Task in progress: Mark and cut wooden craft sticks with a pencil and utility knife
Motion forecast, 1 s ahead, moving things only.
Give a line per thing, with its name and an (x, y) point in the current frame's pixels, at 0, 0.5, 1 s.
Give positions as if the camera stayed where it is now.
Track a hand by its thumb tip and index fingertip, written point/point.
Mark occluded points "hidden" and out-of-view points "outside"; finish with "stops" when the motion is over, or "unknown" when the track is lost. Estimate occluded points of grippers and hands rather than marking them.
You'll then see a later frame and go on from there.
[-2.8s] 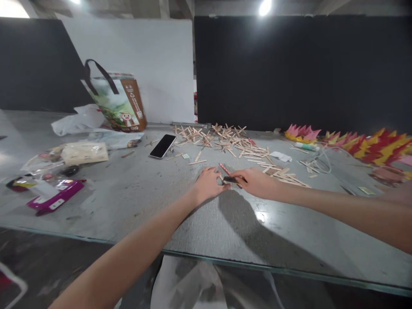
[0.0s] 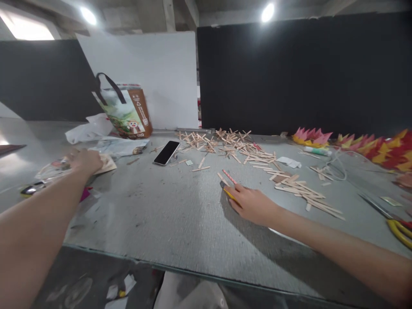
right hand: (232, 199)/(225, 191) (232, 200)/(227, 192) (230, 200)/(224, 179)

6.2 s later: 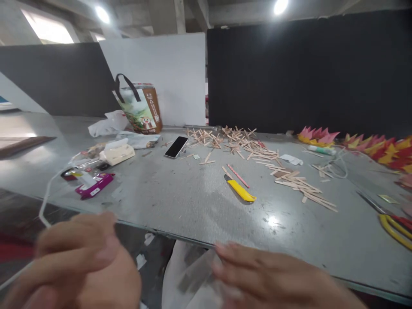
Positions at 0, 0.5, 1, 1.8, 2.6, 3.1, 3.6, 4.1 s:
yellow and black utility knife: (239, 190) (239, 190) (238, 188) (249, 179) (248, 180) (248, 181) (243, 177) (243, 176)
wooden craft stick: (225, 170) (225, 170) (225, 170) (232, 184) stops
right hand: outside/(197, 281) (197, 289)/(177, 257) (239, 198)/(233, 182) (250, 180)/(244, 179) (249, 181)/(244, 180) (250, 183)/(241, 178) (246, 178)/(235, 181) (245, 177)/(235, 181)

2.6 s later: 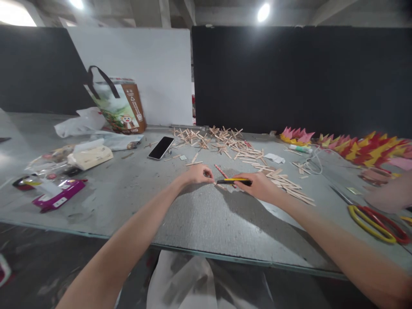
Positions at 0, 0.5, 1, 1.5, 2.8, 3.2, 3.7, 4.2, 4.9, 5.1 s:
yellow and black utility knife: (235, 181) (234, 182) (229, 178) (229, 178) (227, 178) (223, 179) (221, 179) (242, 169) (232, 177) (233, 178)
wooden craft stick: (220, 186) (219, 186) (218, 186) (219, 187) (220, 187) (220, 186) (217, 185) (219, 162) stops
left hand: (215, 182)/(212, 181) (215, 182)/(212, 182) (214, 182)/(212, 182) (214, 182)/(212, 182) (215, 182)/(212, 182) (214, 182)/(213, 181) (208, 166)/(208, 169) (196, 161)/(200, 156) (220, 172)/(221, 156) (219, 175)/(222, 159)
right hand: (236, 182)/(231, 181) (236, 184)/(228, 180) (233, 179)/(222, 182) (232, 178)/(222, 182) (230, 179)/(223, 183) (227, 178)/(226, 183) (226, 177)/(223, 182) (240, 171)/(237, 159) (235, 181)/(230, 168) (237, 182)/(230, 170)

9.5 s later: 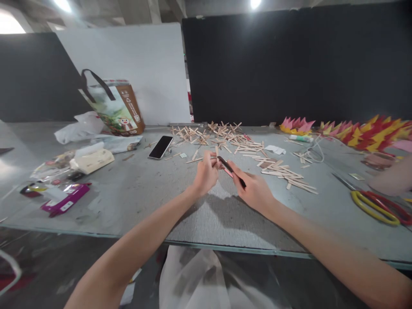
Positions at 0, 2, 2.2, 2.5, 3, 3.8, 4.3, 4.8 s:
yellow and black utility knife: (232, 171) (230, 169) (228, 169) (227, 170) (231, 167) (244, 165) (237, 179) (238, 179)
wooden craft stick: (217, 154) (220, 157) (218, 157) (218, 157) (208, 157) (221, 183) stops
left hand: (218, 162)/(219, 158) (216, 166)/(224, 154) (217, 166)/(225, 153) (217, 165)/(224, 152) (204, 159)/(201, 146) (218, 183)/(217, 184) stops
right hand: (234, 176)/(228, 162) (233, 174)/(228, 162) (233, 174)/(228, 162) (233, 174)/(228, 162) (235, 176)/(230, 162) (246, 170)/(236, 164) (238, 181)/(226, 180) (239, 181)/(226, 181)

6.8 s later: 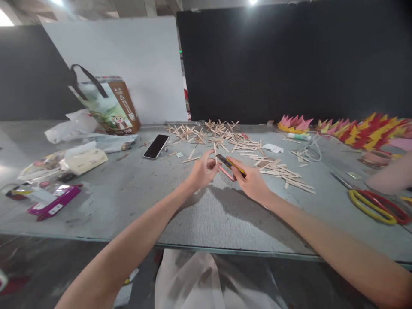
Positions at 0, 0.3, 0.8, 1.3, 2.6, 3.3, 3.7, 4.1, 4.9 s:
wooden craft stick: (215, 153) (213, 153) (214, 155) (214, 154) (214, 155) (212, 156) (205, 154) (207, 146) (213, 149)
left hand: (220, 166)/(218, 153) (216, 163)/(216, 154) (215, 165)/(217, 157) (215, 164)/(217, 156) (215, 165)/(217, 155) (210, 164)/(219, 150) (204, 160)/(205, 148) (214, 154)/(206, 137) (221, 158)/(212, 155)

